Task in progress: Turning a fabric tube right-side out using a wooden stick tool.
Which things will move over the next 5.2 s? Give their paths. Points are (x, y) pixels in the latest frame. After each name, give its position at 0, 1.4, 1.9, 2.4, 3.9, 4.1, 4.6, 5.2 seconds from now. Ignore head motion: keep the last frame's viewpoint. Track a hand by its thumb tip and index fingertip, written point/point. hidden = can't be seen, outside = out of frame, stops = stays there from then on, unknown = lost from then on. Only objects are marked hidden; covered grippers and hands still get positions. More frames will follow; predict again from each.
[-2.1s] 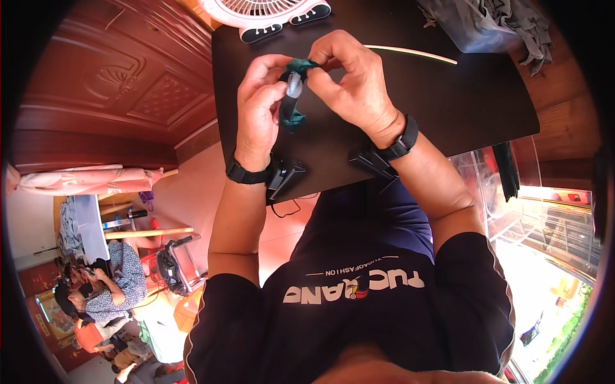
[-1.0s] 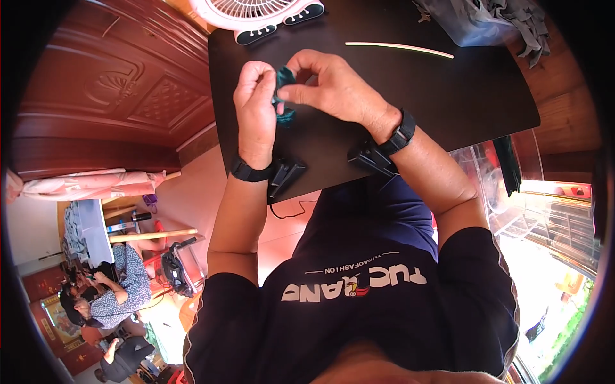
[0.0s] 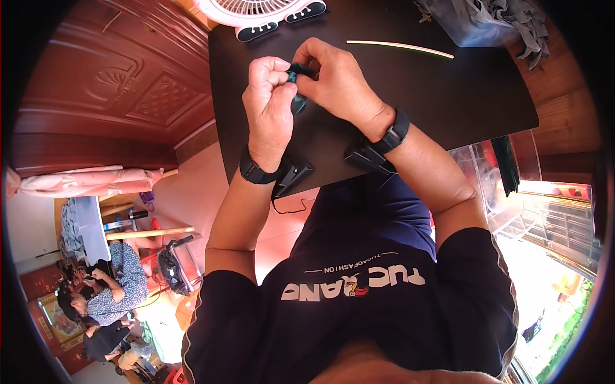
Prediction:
dark green velvet fabric tube: (297, 88) (293, 76) (298, 84) (291, 72) (280, 98) (279, 100) (281, 95) (283, 92)
left hand: (288, 83)/(281, 64) (286, 75)/(289, 73) (289, 84)/(291, 77) (283, 83)/(280, 66) (268, 73)/(281, 72) (271, 72)/(284, 72) (272, 70)/(283, 71) (272, 72)/(279, 70)
right hand: (298, 76)/(302, 62) (319, 50)/(323, 45) (351, 21)/(363, 23) (301, 60)/(303, 59) (297, 79)/(292, 75) (298, 83)/(295, 74) (318, 55)/(320, 47) (301, 61)/(298, 50)

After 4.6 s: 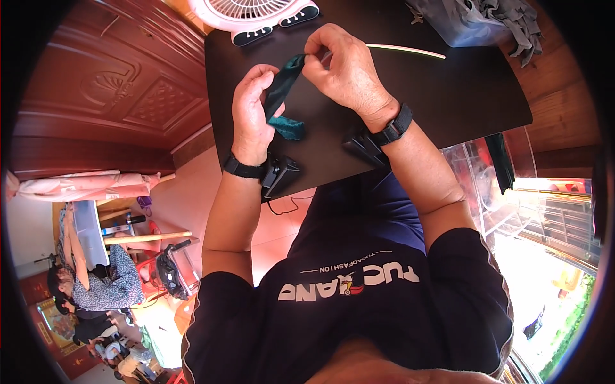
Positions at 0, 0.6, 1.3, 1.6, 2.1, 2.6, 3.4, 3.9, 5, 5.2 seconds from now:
dark green velvet fabric tube: (276, 98) (278, 94) (291, 88) (287, 101) (278, 99) (277, 99) (279, 100) (287, 104) (281, 106) (280, 108)
left hand: (267, 74)/(277, 74) (267, 75)/(274, 73) (285, 82)/(282, 80) (280, 78)/(293, 77) (273, 76)/(281, 73) (269, 73)/(279, 72) (268, 71)/(277, 71) (279, 75)/(286, 69) (263, 72)/(270, 68) (266, 75)/(271, 71)
right hand: (311, 58)/(313, 50) (295, 64)/(292, 53) (304, 61)/(304, 46) (294, 72)/(295, 58) (292, 75)/(288, 71) (293, 79)/(292, 71) (293, 76)/(291, 73) (303, 70)/(302, 65) (291, 77)/(289, 72) (291, 79)/(290, 75)

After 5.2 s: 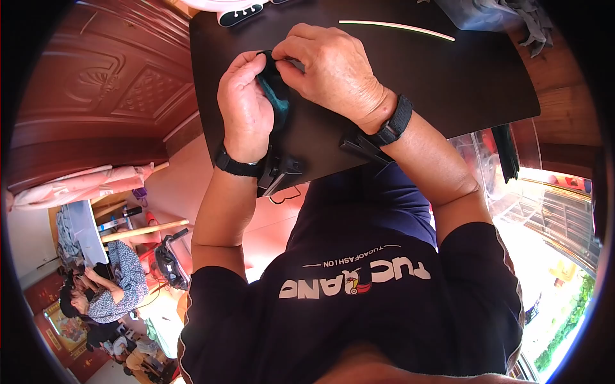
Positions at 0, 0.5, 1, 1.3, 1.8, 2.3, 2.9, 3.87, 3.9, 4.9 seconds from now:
dark green velvet fabric tube: (275, 93) (279, 97) (282, 76) (275, 83) (262, 84) (295, 114) (339, 48) (253, 59) (251, 60) (224, 84)
left hand: (257, 57)/(263, 52) (274, 63)/(277, 55) (258, 59)/(264, 45) (265, 61)/(277, 58) (245, 57)/(254, 52) (290, 72)/(300, 62) (314, 91)/(318, 102) (237, 51)/(262, 49) (233, 51)/(257, 50) (206, 58)/(223, 75)
right hand: (286, 61)/(285, 56) (297, 63)/(297, 59) (301, 48)/(305, 41) (297, 58)/(299, 50) (280, 51)/(286, 42) (281, 47)/(288, 46) outside (315, 12)/(314, 12) (315, 14)/(315, 14) (405, 24)/(403, 17)

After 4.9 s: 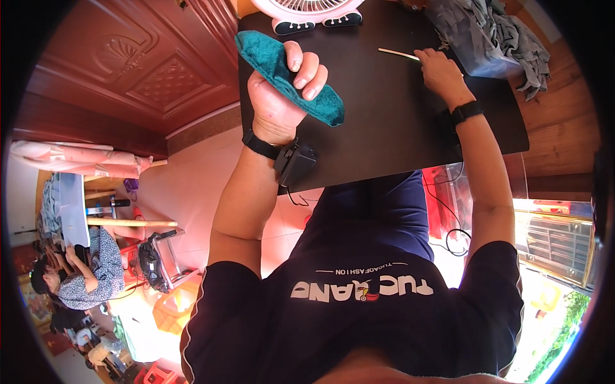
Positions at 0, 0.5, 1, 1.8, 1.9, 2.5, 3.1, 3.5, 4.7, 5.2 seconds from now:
dark green velvet fabric tube: (286, 81) (283, 80) (289, 79) (329, 73) (340, 76) (358, 109) (367, 122) (365, 128) (364, 144) (365, 143)
thin wooden stick: (418, 59) (419, 54) (354, 127) (358, 109) (364, 110) (383, 137) (389, 152) (386, 155) (386, 167) (384, 162)
left hand: (277, 53)/(288, 72) (269, 56)/(290, 71) (274, 59)/(298, 74) (316, 68)/(333, 68) (336, 78)/(349, 77) (322, 80)/(355, 79) (333, 92)/(353, 92) (333, 101)/(347, 101) (331, 124)/(351, 121) (335, 122)/(348, 123)
right hand: (422, 65)/(421, 59) (430, 63)/(430, 61) (378, 141)/(372, 133) (359, 128)/(356, 120) (362, 126)/(357, 118) (379, 148)/(378, 136) (386, 161)/(382, 150) (383, 165)/(378, 155) (384, 172)/(379, 163) (382, 167)/(377, 158)

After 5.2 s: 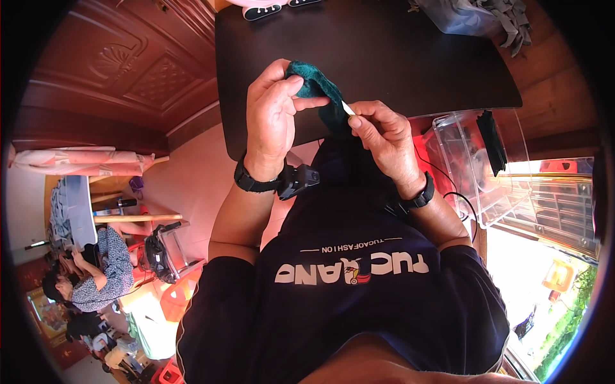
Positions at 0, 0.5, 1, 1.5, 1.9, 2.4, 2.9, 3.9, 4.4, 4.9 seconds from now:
dark green velvet fabric tube: (326, 93) (325, 97) (324, 93) (318, 108) (326, 101) (325, 105) (320, 103) (322, 105) (322, 110) (331, 120)
thin wooden stick: (347, 108) (347, 110) (345, 108) (340, 119) (347, 117) (347, 121) (341, 121) (347, 121) (346, 125) (350, 131)
left hand: (293, 78)/(306, 77) (287, 85)/(308, 80) (283, 80)/(307, 72) (277, 89)/(296, 89) (289, 85)/(308, 84) (294, 94)/(312, 98) (286, 91)/(293, 101) (286, 92)/(302, 87) (290, 89)/(308, 87) (310, 104)/(320, 105)
right hand: (353, 119)/(347, 112) (354, 123)/(350, 112) (349, 121)/(344, 115) (347, 131)/(342, 124) (350, 126)/(343, 121) (349, 131)/(344, 122) (348, 132)/(342, 126) (347, 131)/(348, 123) (347, 135)/(345, 129) (349, 139)/(347, 137)

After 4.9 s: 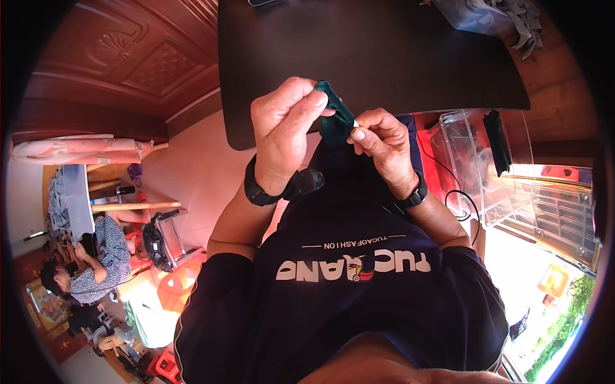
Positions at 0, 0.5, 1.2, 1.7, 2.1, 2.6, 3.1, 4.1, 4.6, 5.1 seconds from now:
dark green velvet fabric tube: (336, 111) (341, 109) (339, 110) (344, 97) (345, 100) (352, 110) (351, 113) (347, 122) (358, 113) (359, 116)
thin wooden stick: (356, 124) (361, 125) (361, 108) (369, 100) (370, 100) (373, 105) (376, 132) (379, 183) (374, 173) (375, 174)
left hand: (315, 94)/(325, 95) (314, 97)/(327, 87) (304, 72)/(308, 90) (307, 79)/(306, 91) (301, 88)/(298, 98) (315, 82)/(309, 97) (300, 77)/(320, 75) (303, 79)/(317, 81) (302, 85)/(314, 90) (309, 81)/(324, 66)
right hand: (354, 132)/(352, 129) (353, 134)/(362, 125) (366, 113)/(362, 111) (374, 106)/(372, 104) (377, 108)/(376, 105) (379, 111)/(377, 110) (375, 108)/(368, 118) (353, 125)/(336, 132) (365, 124)/(343, 135) (364, 123)/(342, 137)

